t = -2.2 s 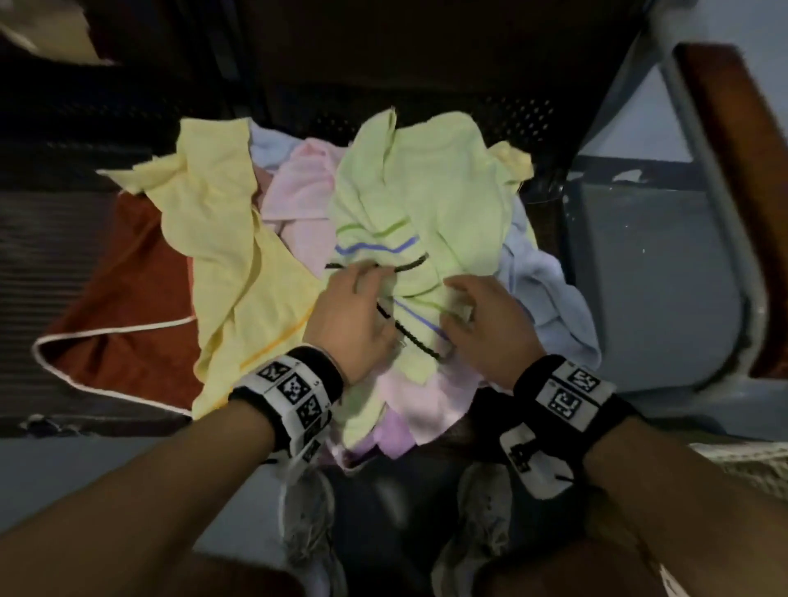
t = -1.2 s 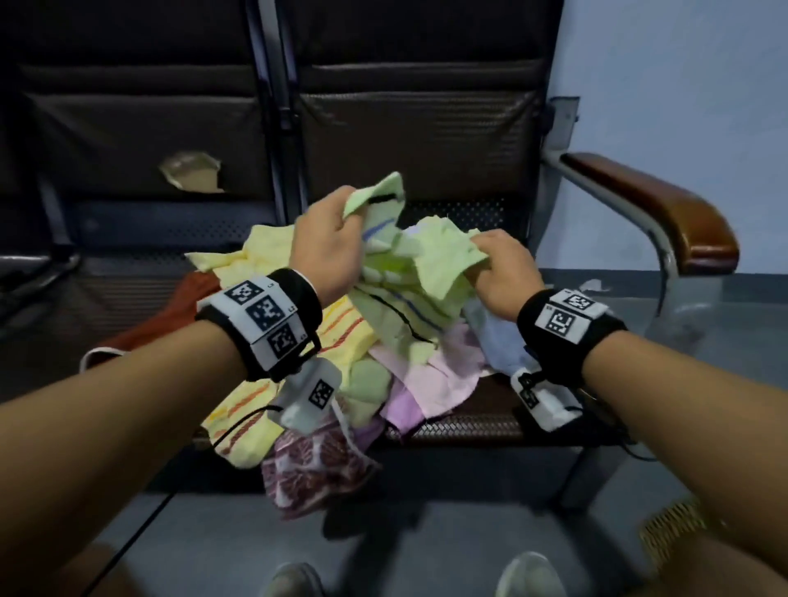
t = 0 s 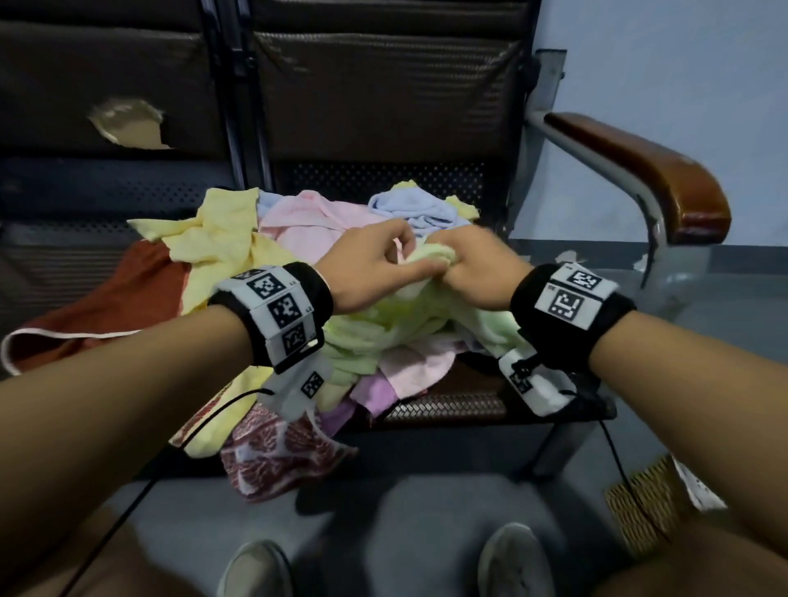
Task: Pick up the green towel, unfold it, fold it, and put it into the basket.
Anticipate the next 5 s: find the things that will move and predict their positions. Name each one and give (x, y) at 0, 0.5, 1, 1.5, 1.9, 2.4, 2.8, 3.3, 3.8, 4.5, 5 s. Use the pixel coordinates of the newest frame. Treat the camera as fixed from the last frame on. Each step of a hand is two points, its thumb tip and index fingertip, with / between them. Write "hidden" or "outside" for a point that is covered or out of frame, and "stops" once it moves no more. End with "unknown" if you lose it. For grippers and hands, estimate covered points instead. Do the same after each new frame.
light green striped towel: (412, 314) (397, 281) (372, 281) (387, 274) (406, 286) (412, 295) (408, 294) (411, 260) (401, 218) (390, 196) (393, 178)
left hand: (440, 261)/(410, 262) (347, 203)/(339, 245) (326, 180)/(327, 181) (364, 167)/(377, 179) (313, 180)/(333, 189) (299, 201)/(309, 194) (279, 201)/(296, 194) (252, 142)/(287, 121) (173, 83)/(210, 102) outside/(231, 15) outside
right hand: (437, 267)/(428, 271) (460, 254)/(463, 267) (411, 252)/(393, 239) (417, 207)/(429, 242) (362, 239)/(379, 253) (413, 235)/(435, 281) (421, 233)/(429, 267) (467, 263)/(480, 267) (490, 145)/(523, 181) (558, 35)/(560, 81) (486, 8)/(472, 37)

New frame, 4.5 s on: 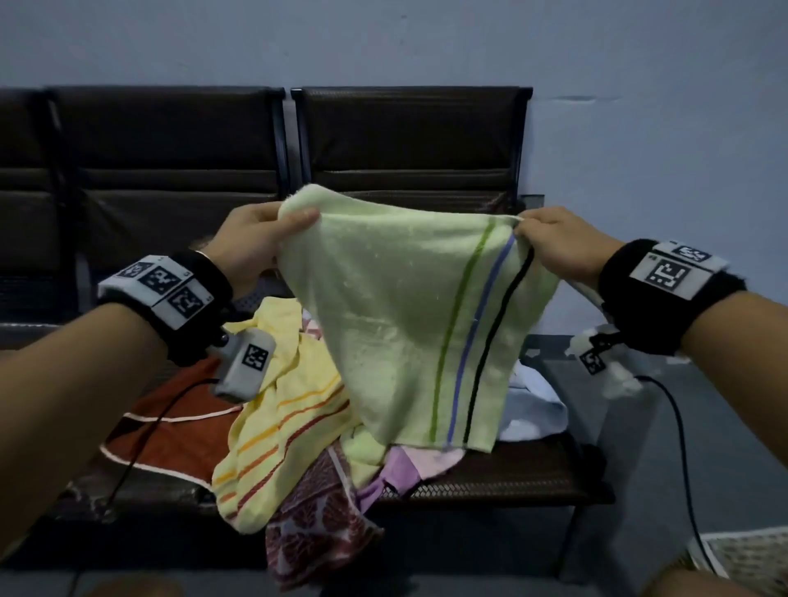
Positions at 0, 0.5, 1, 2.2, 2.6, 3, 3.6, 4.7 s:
light green striped towel: (412, 314) (415, 300) (435, 321) (423, 396) (421, 383) (415, 375) (418, 370) (427, 356)
left hand: (318, 210)/(320, 218) (357, 176)/(368, 203) (408, 262)/(423, 237) (390, 390)/(382, 412) (390, 341)/(392, 347) (381, 335)/(373, 327) (384, 373)/(381, 378) (414, 345)/(406, 327)
right hand: (515, 225)/(519, 250) (470, 211)/(462, 225) (459, 255)/(422, 233) (456, 401)/(460, 419) (454, 345)/(470, 352) (441, 357)/(442, 334) (454, 381)/(460, 387) (435, 378)/(436, 360)

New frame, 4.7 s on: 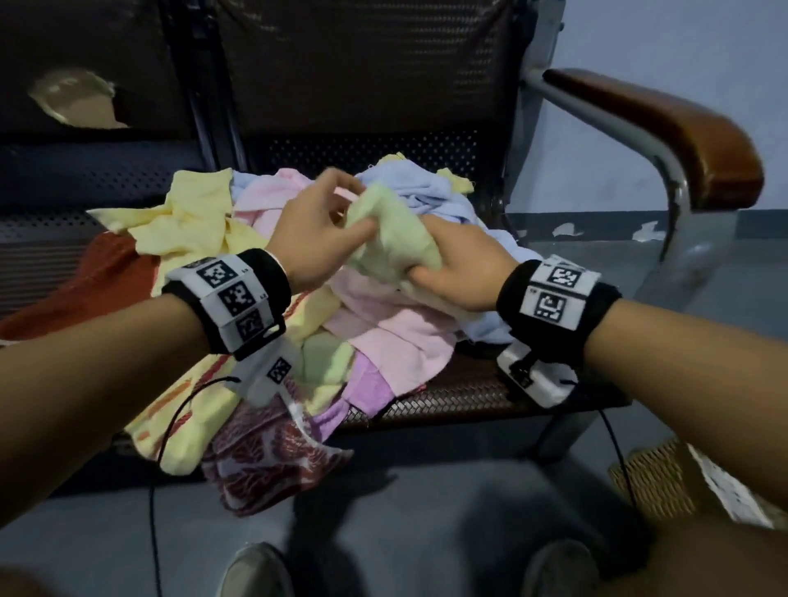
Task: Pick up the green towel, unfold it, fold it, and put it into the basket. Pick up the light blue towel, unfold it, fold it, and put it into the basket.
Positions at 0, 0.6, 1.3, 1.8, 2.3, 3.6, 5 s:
light green striped towel: (396, 240) outside (715, 511) (773, 518) (773, 518) (773, 518) hidden
light blue towel: (443, 207) (443, 207) (443, 207) (443, 207) (443, 207) (488, 267) (433, 290)
left hand: (376, 224)/(364, 199) outside unknown
right hand: (408, 270)/(410, 246) outside (727, 508)/(710, 518) outside (549, 318)/(539, 323) (497, 270)/(542, 279) (486, 153)/(494, 163)

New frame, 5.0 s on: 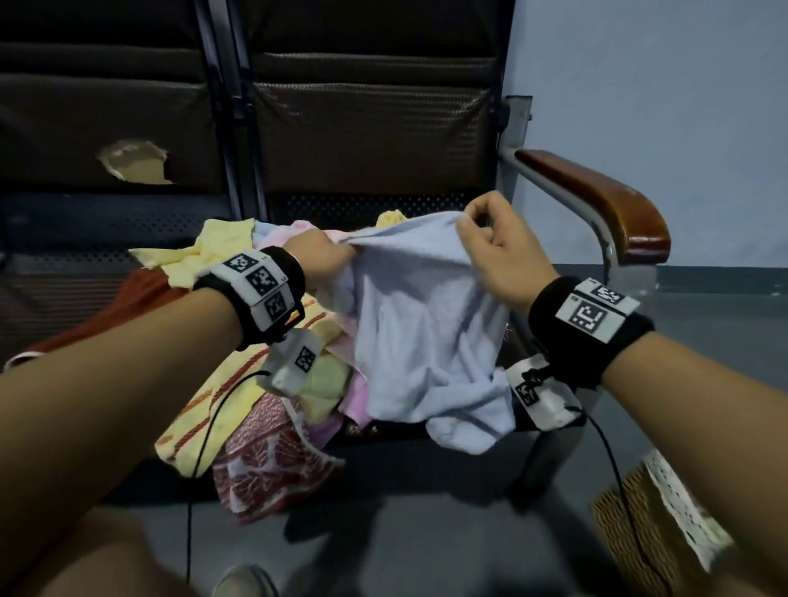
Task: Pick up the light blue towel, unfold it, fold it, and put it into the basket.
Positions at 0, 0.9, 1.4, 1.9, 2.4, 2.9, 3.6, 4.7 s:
light blue towel: (425, 326) (422, 314) (430, 329) (426, 331) (425, 339) (435, 288) (424, 252) (377, 248)
left hand: (360, 261)/(348, 262) (404, 180)/(404, 200) (405, 175)/(399, 211) (394, 196)/(396, 206) (394, 194)/(411, 193) (320, 162)/(336, 167) (251, 128)/(279, 126) (249, 51)/(241, 61)
right hand: (457, 217)/(465, 224) (434, 237)/(426, 227) (395, 294)/(440, 309) (385, 278)/(399, 276) (380, 303)/(410, 317) (454, 242)/(477, 268) (456, 190)/(502, 229) (515, 103)/(552, 147)

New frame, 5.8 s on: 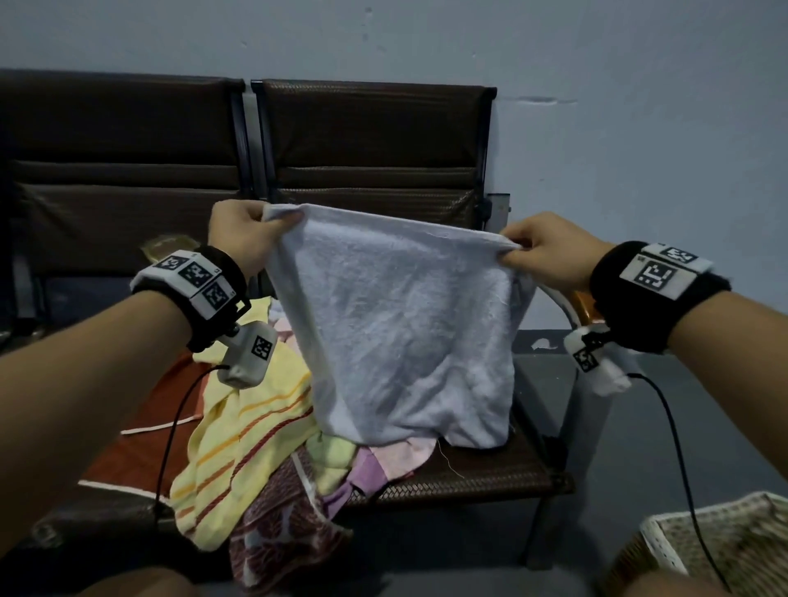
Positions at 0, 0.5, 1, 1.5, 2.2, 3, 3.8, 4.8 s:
light blue towel: (404, 322) (413, 313) (417, 346) (428, 370) (419, 375) (421, 389) (425, 397) (427, 373)
left hand: (304, 209)/(293, 226) (323, 184)/(321, 217) (407, 235)/(425, 240) (409, 230)/(404, 240) (378, 358)/(374, 366) (390, 346)/(381, 337) (388, 368)/(379, 379) (430, 341)/(419, 352)
right hand: (503, 256)/(496, 269) (473, 227)/(485, 246) (440, 252)/(425, 248) (462, 277)/(462, 278) (458, 368)/(459, 375) (448, 351)/(453, 341) (462, 385)/(465, 395) (416, 422)/(437, 362)

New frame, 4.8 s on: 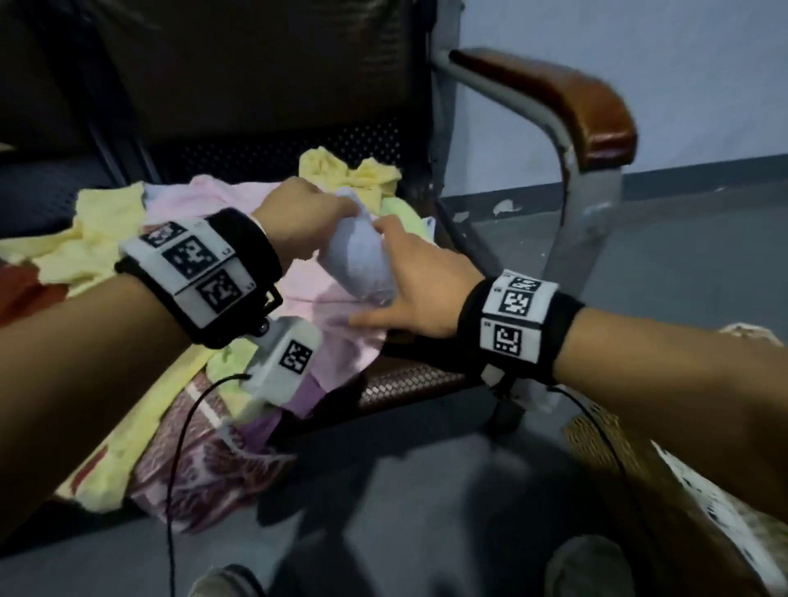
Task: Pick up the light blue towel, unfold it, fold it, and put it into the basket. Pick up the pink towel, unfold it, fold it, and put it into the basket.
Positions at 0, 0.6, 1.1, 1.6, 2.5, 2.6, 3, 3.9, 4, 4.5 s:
light blue towel: (359, 249) outside (786, 487) (741, 524) hidden hidden hidden hidden hidden hidden
pink towel: (314, 295) (314, 295) (314, 295) (314, 295) (314, 295) (314, 295) (321, 236) (401, 228) (398, 224) (375, 223)
left hand: (359, 201)/(347, 221) outside unknown
right hand: (353, 318)/(374, 232) outside unknown

